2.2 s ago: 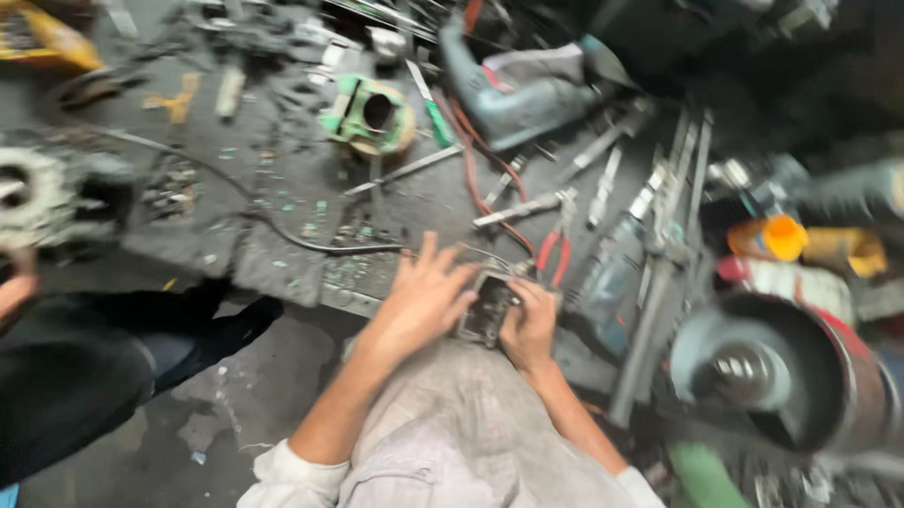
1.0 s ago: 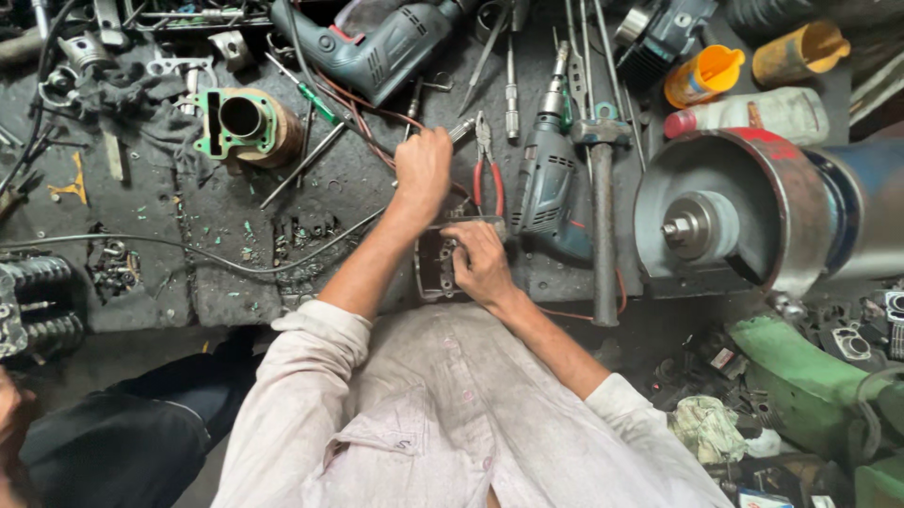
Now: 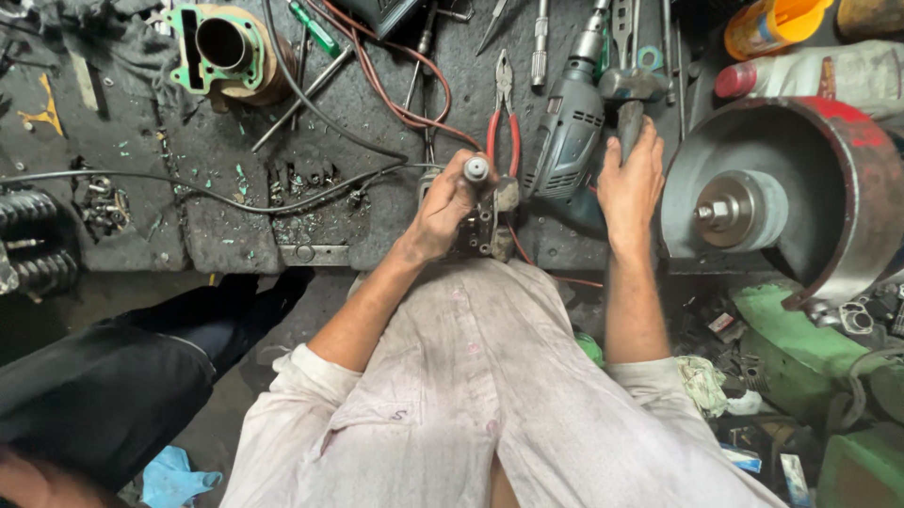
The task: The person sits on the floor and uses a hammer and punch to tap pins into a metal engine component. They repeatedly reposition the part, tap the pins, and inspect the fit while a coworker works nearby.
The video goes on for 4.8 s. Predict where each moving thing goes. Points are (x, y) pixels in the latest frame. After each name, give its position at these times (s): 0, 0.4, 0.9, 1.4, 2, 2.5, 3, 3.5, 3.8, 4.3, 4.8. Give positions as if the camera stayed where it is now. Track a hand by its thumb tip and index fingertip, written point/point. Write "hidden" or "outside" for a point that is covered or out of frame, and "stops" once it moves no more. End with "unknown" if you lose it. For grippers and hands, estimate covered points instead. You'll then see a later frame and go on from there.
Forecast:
hammer with blue-marked head: (629, 148) (603, 179) (613, 252) (596, 237) (599, 251) (566, 259) (557, 258) (687, 266) (560, 264) (621, 235) (718, 285)
steel punch: (475, 178) (470, 183) (475, 182) (480, 186) (477, 189) (470, 200) (468, 201) (479, 195) (468, 202) (483, 193) (483, 188)
left hand: (467, 185)/(491, 184) (449, 209)/(475, 206) (455, 212)/(479, 210) (456, 213)/(481, 208) (452, 222)/(478, 218) (452, 227)/(487, 207) (447, 230)/(485, 208) (447, 231)/(474, 223) (445, 233)/(488, 205) (445, 232)/(480, 213) (454, 224)/(480, 215)
right hand: (616, 143)/(650, 118) (576, 191)/(584, 171) (583, 317)/(563, 246) (545, 294)/(538, 225) (544, 308)/(533, 234) (510, 286)/(500, 245) (500, 292)/(500, 245) (578, 362)/(577, 276) (496, 296)/(494, 247) (523, 299)/(529, 221) (604, 373)/(580, 287)

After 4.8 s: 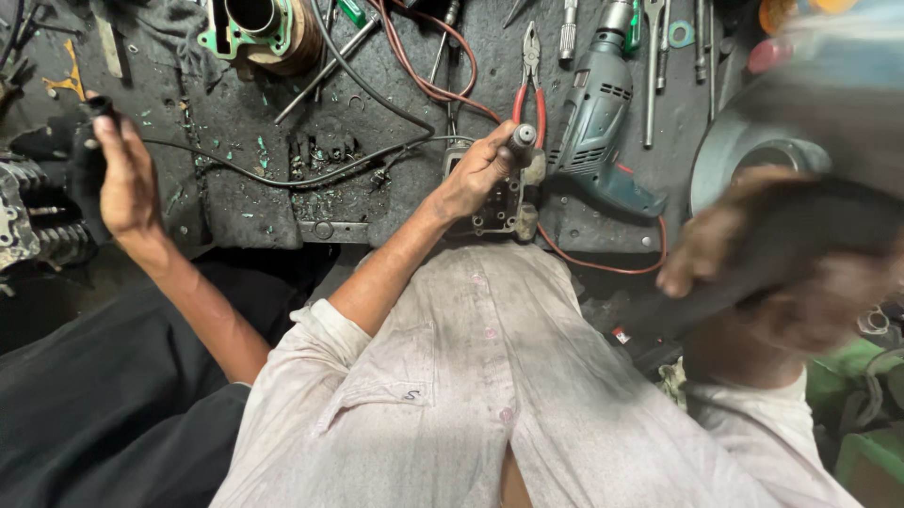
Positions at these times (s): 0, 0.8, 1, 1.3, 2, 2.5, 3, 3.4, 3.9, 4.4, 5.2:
hammer with blue-marked head: (791, 226) (827, 257) (651, 190) (624, 217) (626, 222) (818, 303) (806, 226) (784, 279) (719, 210) (603, 245) (604, 227)
steel punch: (520, 143) (524, 146) (526, 145) (522, 152) (520, 154) (518, 149) (515, 151) (522, 155) (525, 156) (509, 170) (514, 167)
left hand: (511, 153)/(532, 151) (512, 158)/(533, 157) (519, 154)/(540, 148) (514, 162)/(540, 139) (514, 159)/(543, 141) (510, 162)/(532, 161) (510, 164)/(526, 162) (513, 165)/(530, 163) (520, 164)/(536, 157) (508, 172)/(534, 151) (513, 170)/(541, 134)
right hand: (745, 250)/(720, 146) (764, 291)/(675, 250) (632, 198)/(636, 164) (621, 198)/(598, 164) (613, 208)/(592, 180) (847, 331)/(877, 311) (807, 288)/(771, 258) (778, 281)/(763, 232) (709, 229)/(681, 176) (579, 222)/(564, 199) (582, 206)/(565, 203)

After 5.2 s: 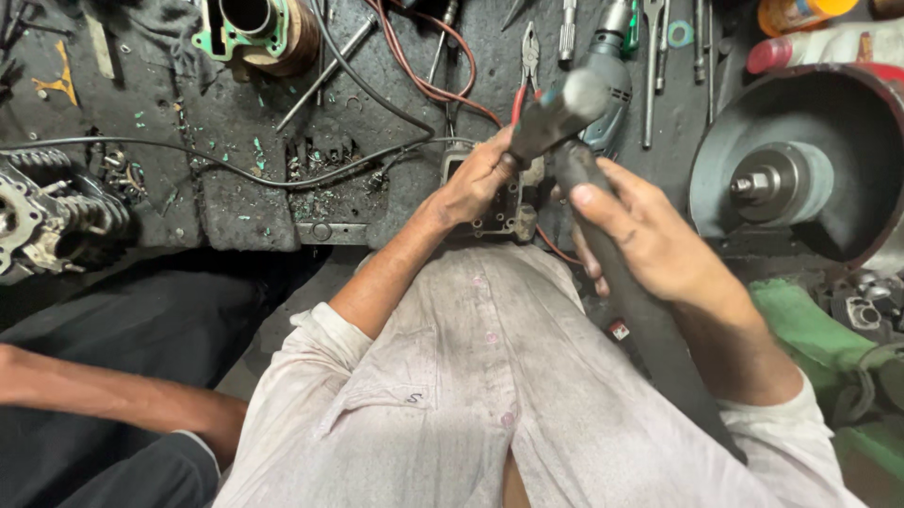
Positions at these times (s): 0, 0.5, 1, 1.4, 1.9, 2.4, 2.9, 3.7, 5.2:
hammer with blue-marked head: (605, 219) (802, 228) (797, 214) (598, 226) (800, 254) (630, 229) (629, 215) (628, 203) (649, 235)
steel punch: (513, 159) (523, 151) (523, 151) (512, 157) (525, 156) (519, 156) (521, 153) (519, 154) (529, 150)
left hand: (513, 162)/(540, 126) (517, 161)/(528, 159) (519, 161)/(531, 160) (519, 162)/(541, 140) (517, 164)/(530, 160) (512, 164)/(535, 145) (517, 164)/(534, 157) (514, 162)/(532, 161) (572, 148)/(534, 169)
right hand: (582, 197)/(565, 194) (760, 231)/(728, 174) (796, 232)/(736, 214) (579, 209)/(570, 209) (831, 294)/(765, 211) (637, 228)/(603, 216) (608, 210)/(617, 180) (619, 204)/(601, 178) (634, 239)/(621, 210)

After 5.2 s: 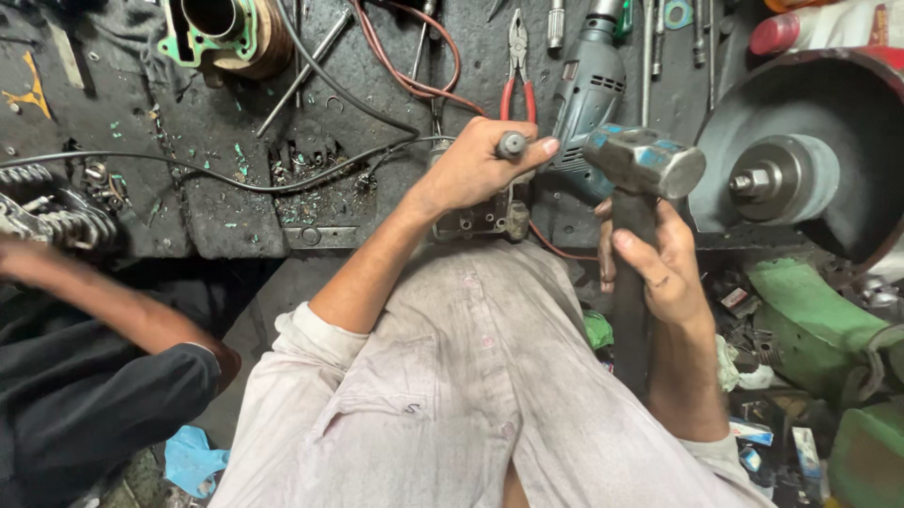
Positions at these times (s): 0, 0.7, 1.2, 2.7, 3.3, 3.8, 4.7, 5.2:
hammer with blue-marked head: (634, 233) (612, 245) (810, 278) (617, 174) stops
steel punch: (510, 148) (494, 147) (504, 144) (399, 180) (384, 169) (398, 178) (402, 183) (368, 154)
left hand: (553, 144)/(516, 167) (533, 143)/(498, 167) (538, 144)/(502, 164) (431, 190)/(395, 163) (429, 203)/(417, 164) (453, 202)/(410, 162) (423, 189)/(410, 180) (414, 144)/(398, 168)
right hand: (620, 236)/(606, 206) (606, 237)/(584, 216) (811, 261)/(865, 142) (520, 187)/(545, 179) (492, 217)/(506, 186) (525, 216)/(512, 200) (485, 207)/(505, 185) (597, 149)/(609, 147)

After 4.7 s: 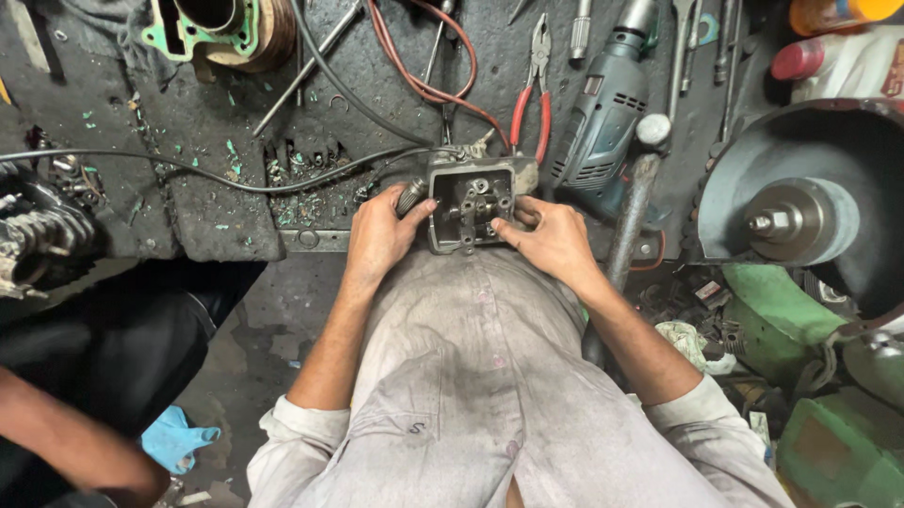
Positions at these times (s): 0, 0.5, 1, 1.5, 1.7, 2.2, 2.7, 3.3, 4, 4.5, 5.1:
hammer with blue-marked head: (633, 209) (632, 208) (633, 210) (647, 211) (657, 225) (797, 323) (619, 221) (666, 172) stops
steel punch: (410, 198) (388, 188) (503, 166) (504, 174) (510, 172) (509, 167) (463, 160) (410, 191) (407, 188) (439, 198) (399, 141)
metal engine cylinder head: (477, 202) (481, 203) (481, 203) (481, 203) (481, 203) (481, 203) (481, 203) (481, 201) (484, 211) (523, 216) (489, 191)
left hand: (432, 206)/(417, 194) (437, 182)/(417, 202) (545, 163)/(500, 184) (545, 170)/(502, 193) (549, 172)/(505, 190) (539, 173)/(517, 186) (506, 155)/(501, 179) (438, 199)/(420, 179) (465, 222)/(446, 175) (516, 256)/(464, 194) (472, 183)/(435, 130)
right hand: (494, 227)/(513, 203) (613, 185)/(623, 181) (626, 175)/(659, 171) (654, 187)/(649, 182) (671, 203)/(648, 189) (891, 470)/outside (610, 215)/(604, 198) (547, 203)/(562, 184) (517, 233)/(548, 193) (594, 231)/(594, 162) (541, 214)/(570, 162)

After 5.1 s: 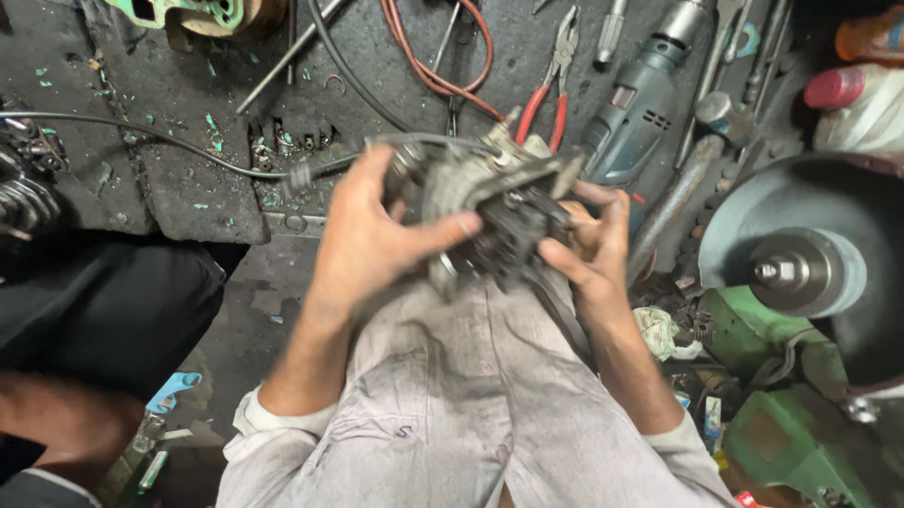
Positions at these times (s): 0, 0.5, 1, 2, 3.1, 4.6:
hammer with blue-marked head: (678, 195) (678, 195) (678, 195) (669, 192) (704, 322) (696, 200)
steel punch: (400, 169) (340, 213) (419, 188) (513, 207) (527, 198) (545, 45)
metal engine cylinder head: (492, 214) (424, 231) (484, 222) (492, 239) stops
left hand: (476, 226)/(440, 157) (394, 232)/(374, 198) (443, 195)/(428, 178) (555, 222)/(512, 230) (559, 221)/(535, 226) (494, 163)/(483, 149)
right hand: (544, 247)/(580, 188) (461, 245)/(490, 204) (497, 239)/(546, 203) (645, 191)/(707, 182) (697, 332)/(677, 265) (630, 218)/(651, 197)

